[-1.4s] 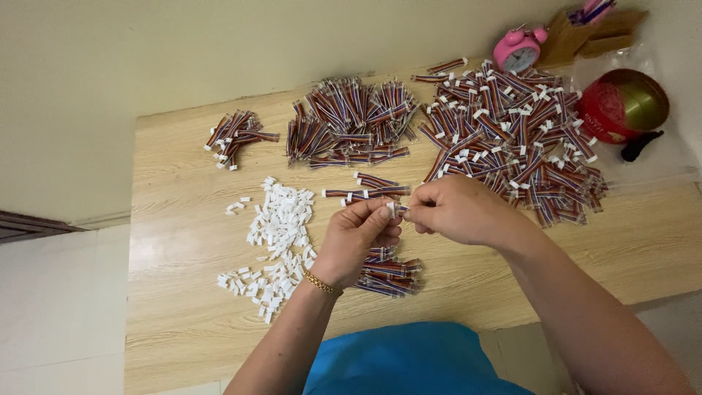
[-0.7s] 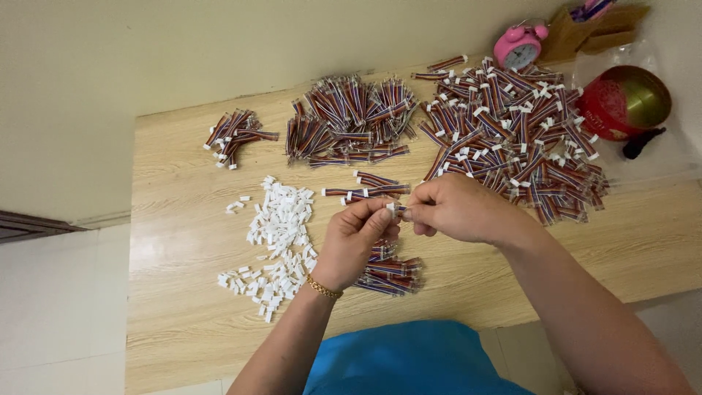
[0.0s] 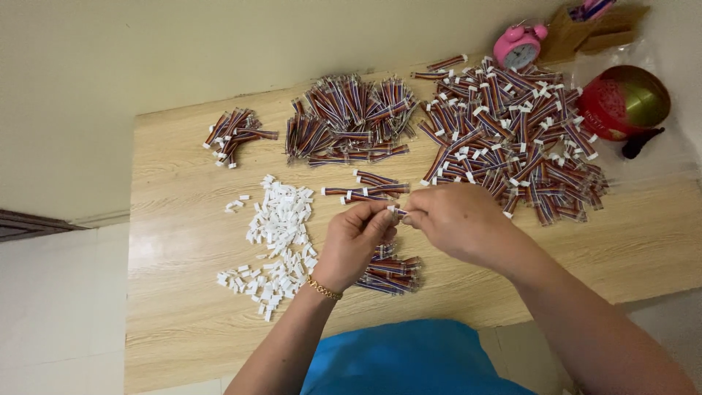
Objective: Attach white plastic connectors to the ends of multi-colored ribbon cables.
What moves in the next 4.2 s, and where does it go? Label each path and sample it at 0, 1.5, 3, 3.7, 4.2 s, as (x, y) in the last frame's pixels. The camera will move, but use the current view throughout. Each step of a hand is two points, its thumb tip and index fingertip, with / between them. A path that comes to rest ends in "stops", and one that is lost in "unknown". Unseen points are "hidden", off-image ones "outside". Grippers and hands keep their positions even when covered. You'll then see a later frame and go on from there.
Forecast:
multi-colored ribbon cable: (404, 213) (399, 215) (389, 218) (379, 192) (379, 192)
white plastic connector: (392, 208) (388, 212) (377, 217) (354, 190) (354, 190)
multi-colored ribbon cable: hidden hidden hidden (373, 254) (370, 233)
left hand: (390, 214)/(398, 210) (386, 218)/(394, 213) (374, 219)/(379, 215) (338, 219)/(337, 215) (346, 226)/(351, 214)
right hand: (412, 208)/(413, 223) (411, 221)/(415, 231) (399, 221)/(404, 229) (383, 261)/(387, 250) (395, 235)/(392, 231)

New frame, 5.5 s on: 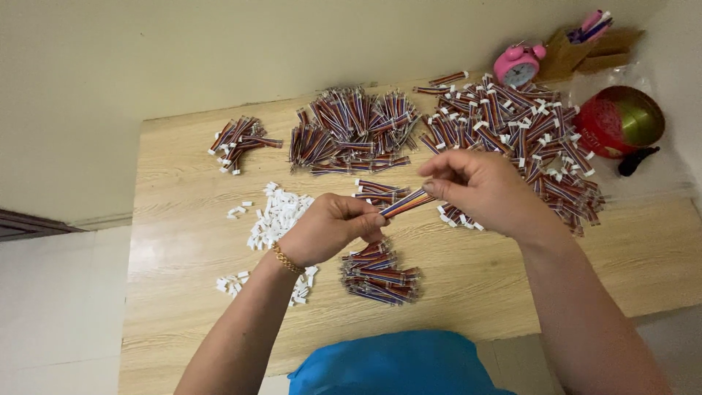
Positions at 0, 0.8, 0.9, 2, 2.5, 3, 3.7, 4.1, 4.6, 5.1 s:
multi-colored ribbon cable: (407, 203) (396, 215) (394, 214) (406, 213) (407, 212) (409, 245) (404, 235) (401, 229) (407, 218) (406, 217)
white plastic connector: hidden hidden hidden hidden hidden hidden hidden (365, 221) (382, 211) (385, 212)
left hand: (379, 222)/(384, 225) (379, 221)/(383, 223) (383, 220)/(384, 223) (385, 197)/(388, 195) (389, 196)/(390, 192) (338, 223)/(327, 213) (316, 232)/(312, 228) (365, 226)/(361, 215) (375, 213)/(381, 197) (376, 214)/(383, 198)
right hand: (435, 188)/(424, 178) (415, 216)/(412, 226) (405, 212)/(400, 226) (393, 206)/(389, 211) (396, 212)/(389, 211) (397, 236)/(395, 241) (392, 228)/(390, 231) (397, 228)/(395, 233) (411, 227)/(411, 233) (411, 226)/(412, 236)

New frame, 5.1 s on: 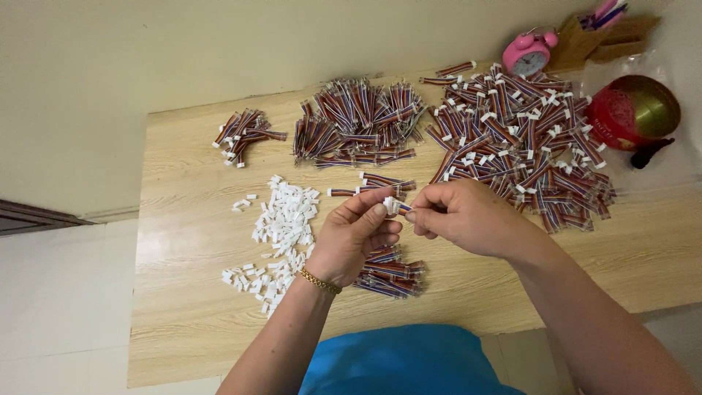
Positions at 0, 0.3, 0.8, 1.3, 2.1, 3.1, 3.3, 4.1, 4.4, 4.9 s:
left hand: (380, 206)/(387, 190) (381, 207)/(389, 192) (383, 210)/(390, 196) (387, 214)/(390, 198) (387, 214)/(390, 198) (387, 216)/(393, 213) stops
right hand: (416, 219)/(417, 229) (414, 222)/(416, 233) (417, 223)/(420, 234) (422, 225)/(426, 236) (420, 223)/(426, 234) (418, 219)/(415, 225) (415, 223)/(416, 224) (415, 212)/(411, 212) (416, 213)/(412, 217) (416, 213)/(411, 219)

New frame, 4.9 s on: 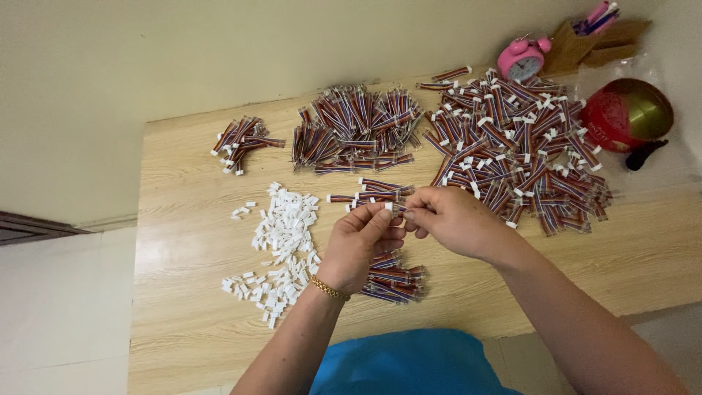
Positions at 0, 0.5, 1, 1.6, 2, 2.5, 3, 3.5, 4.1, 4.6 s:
left hand: (384, 212)/(390, 210) (385, 213)/(390, 210) (387, 212)/(390, 203) (385, 210)/(389, 210) (382, 209)/(388, 216) (385, 208)/(391, 215) (370, 207)/(383, 196) (376, 212)/(383, 202) stops
right hand: (413, 215)/(407, 221) (412, 217)/(406, 226) (406, 213)/(401, 217) (397, 222)/(395, 226) (397, 222)/(393, 228) (396, 224)/(392, 229) (406, 213)/(405, 221) (403, 222)/(405, 226) (405, 225)/(407, 233) (405, 225)/(405, 235)

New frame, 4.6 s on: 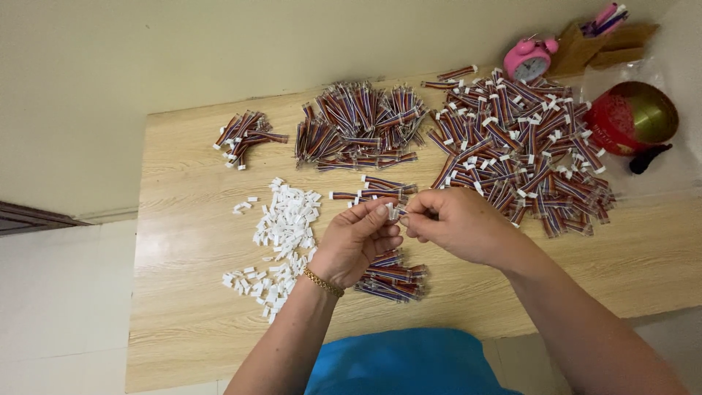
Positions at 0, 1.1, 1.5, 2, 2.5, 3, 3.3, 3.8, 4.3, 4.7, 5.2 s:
left hand: (381, 207)/(392, 201) (388, 213)/(394, 204) (387, 216)/(393, 208) (388, 213)/(394, 212) (388, 214)/(393, 210) (387, 214)/(394, 212) (386, 214)/(393, 213) (385, 214)/(392, 211) (390, 217)/(395, 210) (391, 218)/(396, 212) (399, 223)/(403, 216)

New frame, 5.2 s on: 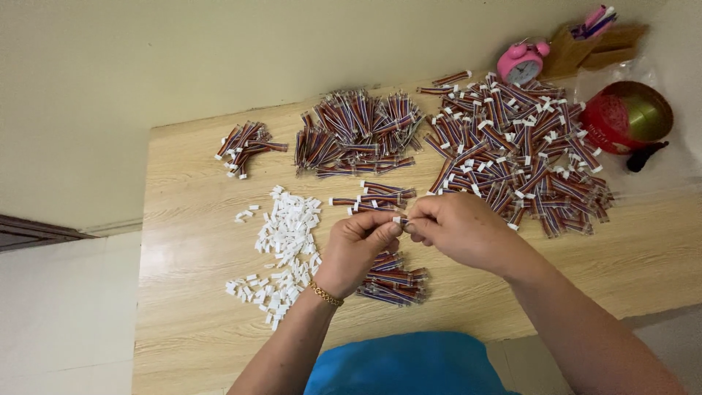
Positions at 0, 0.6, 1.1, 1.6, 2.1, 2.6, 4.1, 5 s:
multi-colored ribbon cable: (408, 223) (408, 224) (404, 223) (408, 221) (406, 222) (405, 226) (375, 203) (375, 203)
white plastic connector: (396, 221) (395, 222) (392, 220) (389, 218) (390, 219) (391, 222) (349, 195) hidden
multi-colored ribbon cable: hidden hidden hidden hidden hidden hidden (370, 237) (380, 224)
left hand: (397, 226)/(400, 218) (395, 227)/(399, 220) (391, 224)/(394, 220) (384, 221)/(390, 215) (385, 223)/(390, 218) (386, 225)/(392, 219) (358, 245)/(357, 235) (381, 250)/(367, 194)
right hand: (418, 223)/(414, 238) (416, 225)/(422, 242) (411, 222)/(413, 242) (415, 234)/(417, 244) (408, 234)/(415, 244) (409, 230)/(410, 244) (388, 242)/(387, 235) (414, 214)/(408, 202)

